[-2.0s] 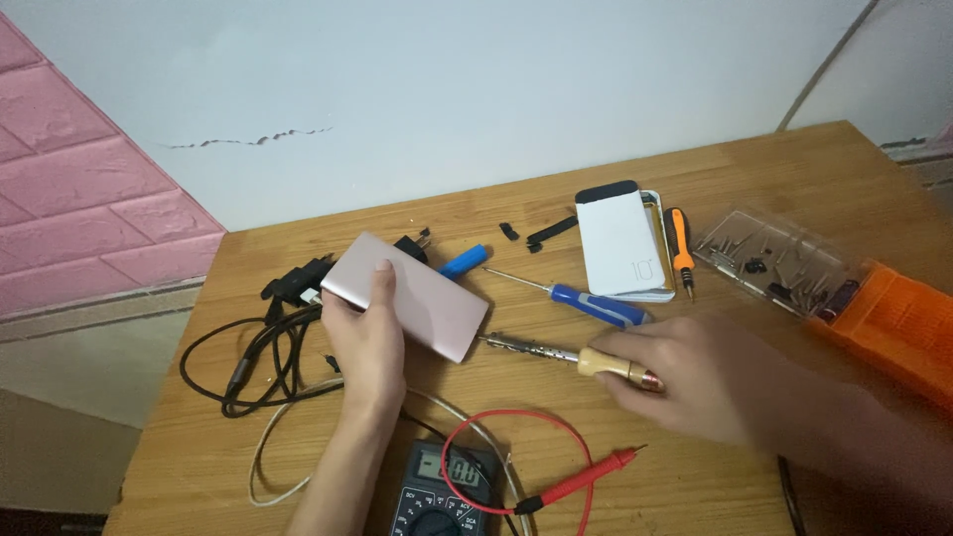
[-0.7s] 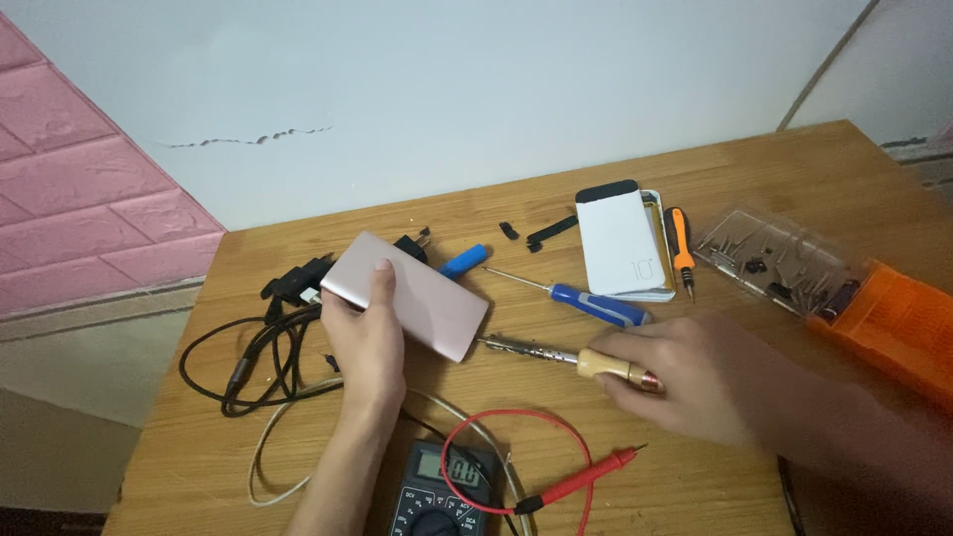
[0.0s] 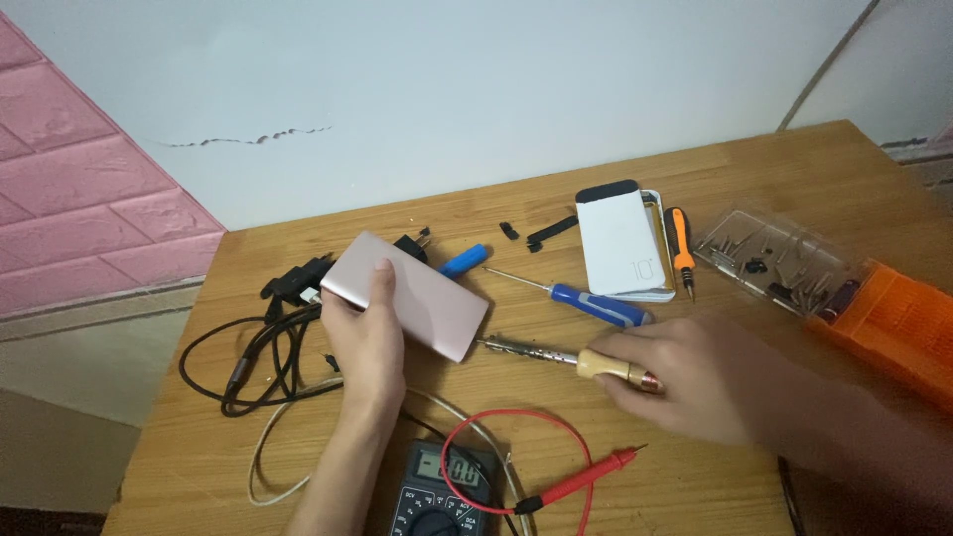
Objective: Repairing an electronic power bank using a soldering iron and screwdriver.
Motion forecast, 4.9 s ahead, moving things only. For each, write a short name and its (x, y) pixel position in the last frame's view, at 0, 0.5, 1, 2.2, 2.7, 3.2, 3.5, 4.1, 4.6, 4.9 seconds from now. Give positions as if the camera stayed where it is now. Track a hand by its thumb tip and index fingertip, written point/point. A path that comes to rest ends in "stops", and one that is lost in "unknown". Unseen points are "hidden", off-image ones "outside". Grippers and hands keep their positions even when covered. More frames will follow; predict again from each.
wooden-handled soldering iron: (578, 360) (578, 359) (578, 360) (582, 355) (579, 357) (583, 340) stops
right hand: (619, 382)/(591, 362) (618, 379)/(589, 358) (617, 382)/(588, 359) (621, 374)/(593, 341) (617, 379)/(590, 342) (620, 364)/(600, 337) stops

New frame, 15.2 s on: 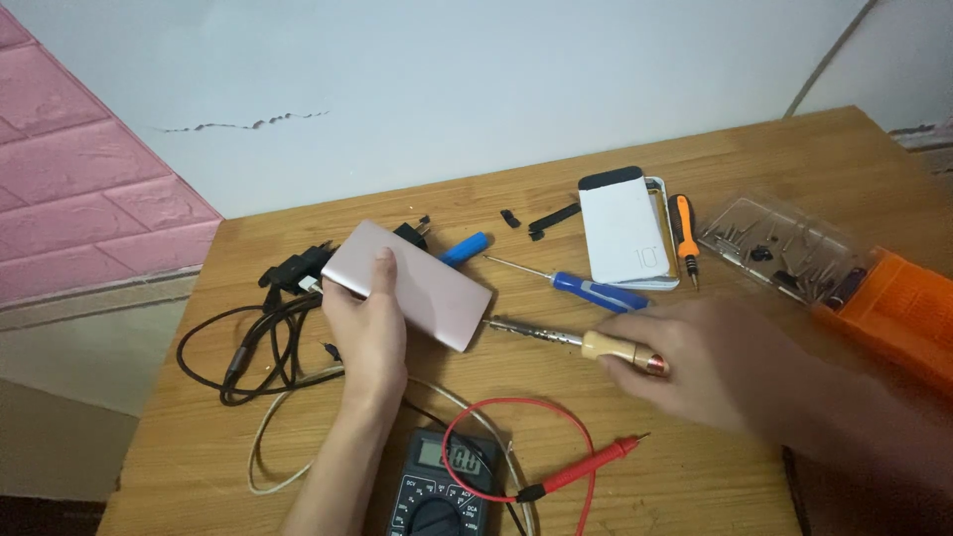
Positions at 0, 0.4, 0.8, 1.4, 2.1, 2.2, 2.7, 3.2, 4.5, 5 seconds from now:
left hand: (385, 260)/(368, 259) (385, 260)/(367, 259) (384, 259)/(367, 260) (390, 251)/(368, 263) (390, 251)/(367, 263) (389, 250)/(368, 262) (384, 260)/(367, 261) (383, 260)/(368, 261) (366, 269)/(346, 251) (354, 274)/(341, 258)

